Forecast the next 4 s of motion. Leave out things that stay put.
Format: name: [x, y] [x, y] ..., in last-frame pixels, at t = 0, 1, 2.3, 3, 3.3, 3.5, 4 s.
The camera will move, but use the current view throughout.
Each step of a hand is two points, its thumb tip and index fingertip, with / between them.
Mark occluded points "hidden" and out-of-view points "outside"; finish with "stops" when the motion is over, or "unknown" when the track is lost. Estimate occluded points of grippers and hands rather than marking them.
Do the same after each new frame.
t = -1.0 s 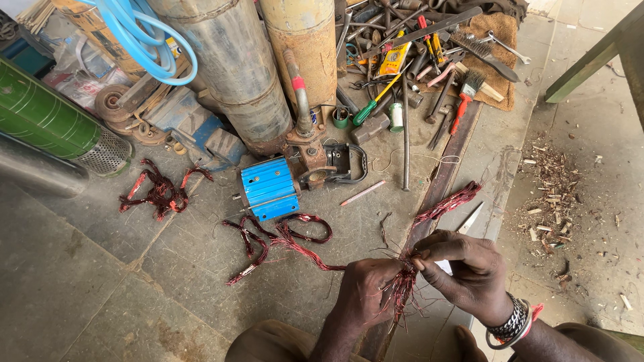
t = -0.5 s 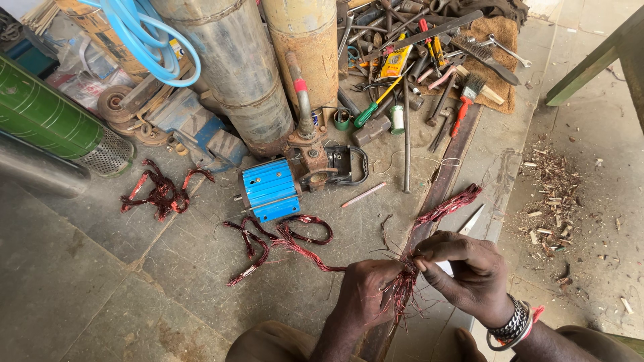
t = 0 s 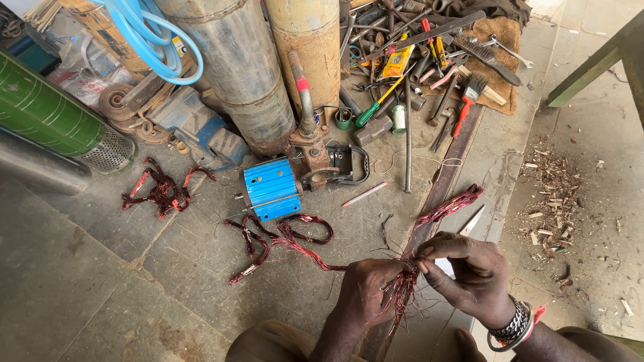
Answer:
long frayed bundle of reddish copper wire: [404, 278] [405, 277] [399, 277] [352, 283] [361, 286] [382, 245] [395, 225]
left hand: [408, 289]/[404, 277] [406, 289]/[402, 279] [403, 279]/[388, 275] [428, 275]/[416, 265] [430, 278]/[437, 267] [362, 236]/[396, 247] [390, 255]/[398, 229]
right hand: [424, 268]/[429, 257] [426, 267]/[437, 259] [425, 241]/[424, 243] [447, 228]/[423, 261] [490, 208]/[457, 241] [448, 211]/[414, 200] [388, 254]/[394, 207]

